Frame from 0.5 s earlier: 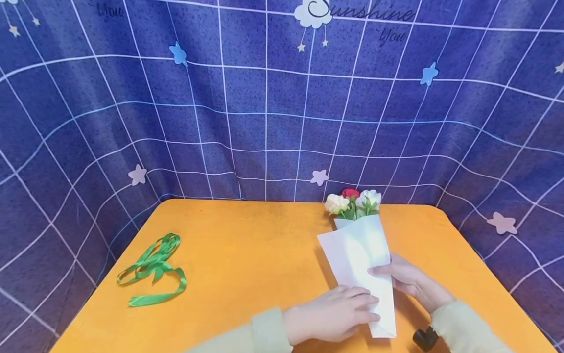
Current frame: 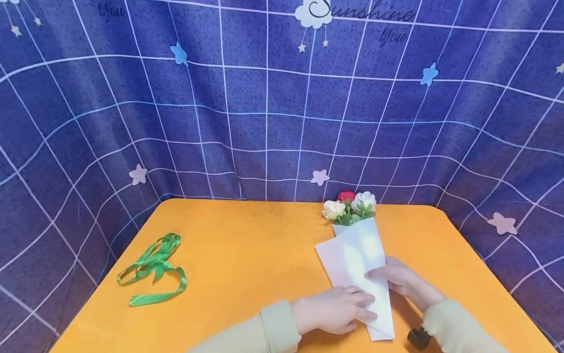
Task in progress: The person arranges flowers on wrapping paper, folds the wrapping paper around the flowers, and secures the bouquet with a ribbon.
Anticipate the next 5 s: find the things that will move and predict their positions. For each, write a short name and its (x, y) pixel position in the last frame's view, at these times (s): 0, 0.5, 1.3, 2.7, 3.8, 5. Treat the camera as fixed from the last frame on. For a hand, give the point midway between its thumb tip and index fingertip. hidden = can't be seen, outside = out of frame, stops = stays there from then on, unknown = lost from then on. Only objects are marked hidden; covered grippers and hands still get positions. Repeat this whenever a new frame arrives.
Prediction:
left hand: (360, 323) (356, 326) (356, 324) (337, 290) (255, 256) (175, 257)
right hand: (359, 271) (363, 269) (345, 267) (344, 273) stops

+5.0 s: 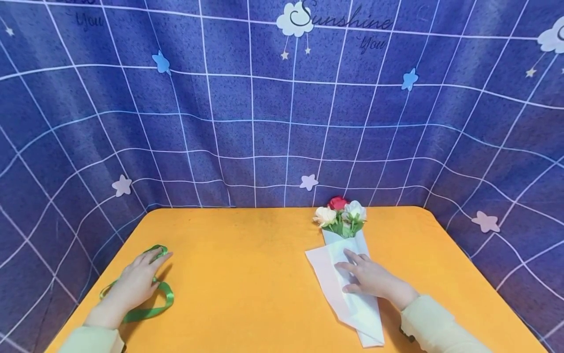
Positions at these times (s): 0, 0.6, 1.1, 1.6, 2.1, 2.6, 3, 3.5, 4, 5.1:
green satin ribbon: (152, 283) (159, 283) (164, 281) (174, 270) (198, 251) (224, 233) (246, 222) (275, 215) (298, 224) (317, 247)
left hand: (161, 268) (158, 274) (160, 270) (171, 249) (195, 229) (222, 214) (245, 203) (276, 195) (307, 197) (321, 217)
right hand: (335, 277) (334, 277) (334, 277) (334, 277) (334, 278) (334, 278) (334, 278) (332, 276) (332, 273) (324, 248)

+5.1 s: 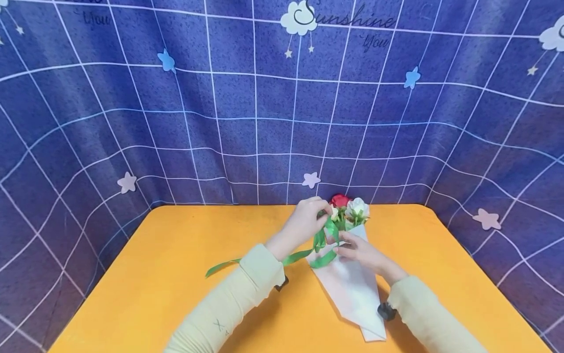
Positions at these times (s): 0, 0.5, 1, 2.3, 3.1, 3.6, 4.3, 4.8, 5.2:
green satin ribbon: (321, 241) (315, 255) (315, 255) (306, 239) (296, 248) (290, 248) (292, 259) (291, 256) (302, 251)
left hand: (324, 214) (310, 231) (283, 264) (225, 263) (199, 264) (188, 243) (183, 256) (184, 257) (189, 258)
right hand: (327, 244) (331, 244) (332, 242) (382, 250) (378, 251) (351, 260) (365, 259) (379, 257) (399, 247)

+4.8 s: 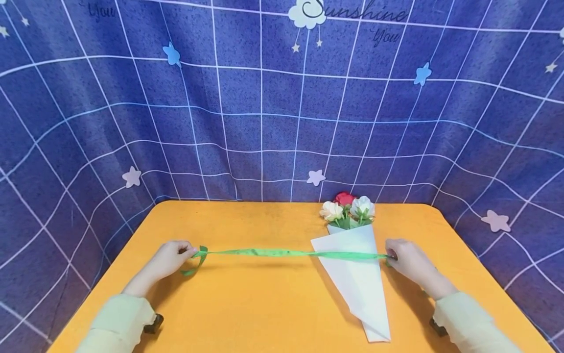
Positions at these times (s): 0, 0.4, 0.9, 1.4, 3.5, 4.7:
green satin ribbon: (295, 254) (306, 250) (312, 239) (308, 256) (284, 257) (282, 260)
left hand: (188, 253) (192, 254) (193, 258) (194, 259) (177, 246) (175, 251)
right hand: (384, 258) (405, 247) (443, 223) (427, 261) (355, 266) (357, 266)

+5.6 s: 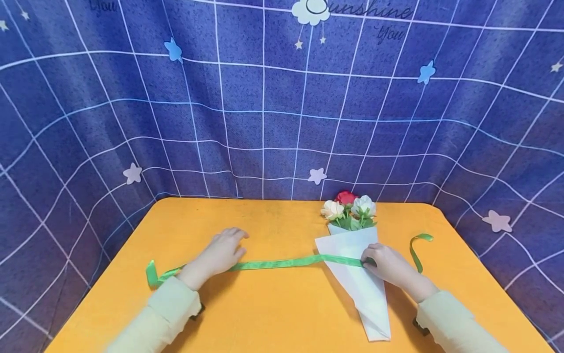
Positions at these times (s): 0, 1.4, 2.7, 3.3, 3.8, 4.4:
left hand: (241, 242) (336, 308) (334, 310) (332, 312) (330, 315) (328, 316)
right hand: (358, 264) (373, 267) unknown

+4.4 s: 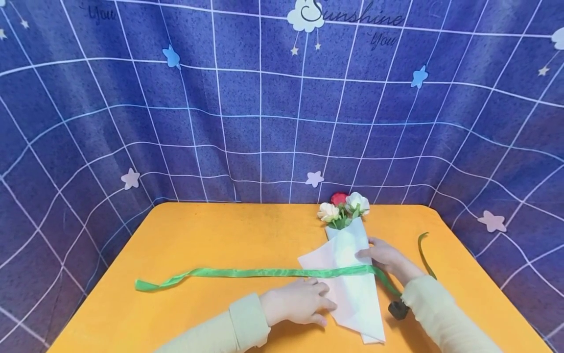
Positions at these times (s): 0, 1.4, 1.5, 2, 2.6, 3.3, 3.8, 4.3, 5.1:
rose bouquet wrapped in white paper: (348, 261) (348, 252) (350, 248) (358, 219) (372, 189) (358, 203) (345, 207) (339, 208) (350, 198)
left hand: (327, 318) (325, 282) (327, 279) (330, 276) (316, 276) (283, 223) (333, 245) (333, 238) (319, 249)
right hand: (350, 250) (349, 238) (351, 234) (362, 212) (377, 189) (360, 198) (347, 203) (339, 202) (346, 193)

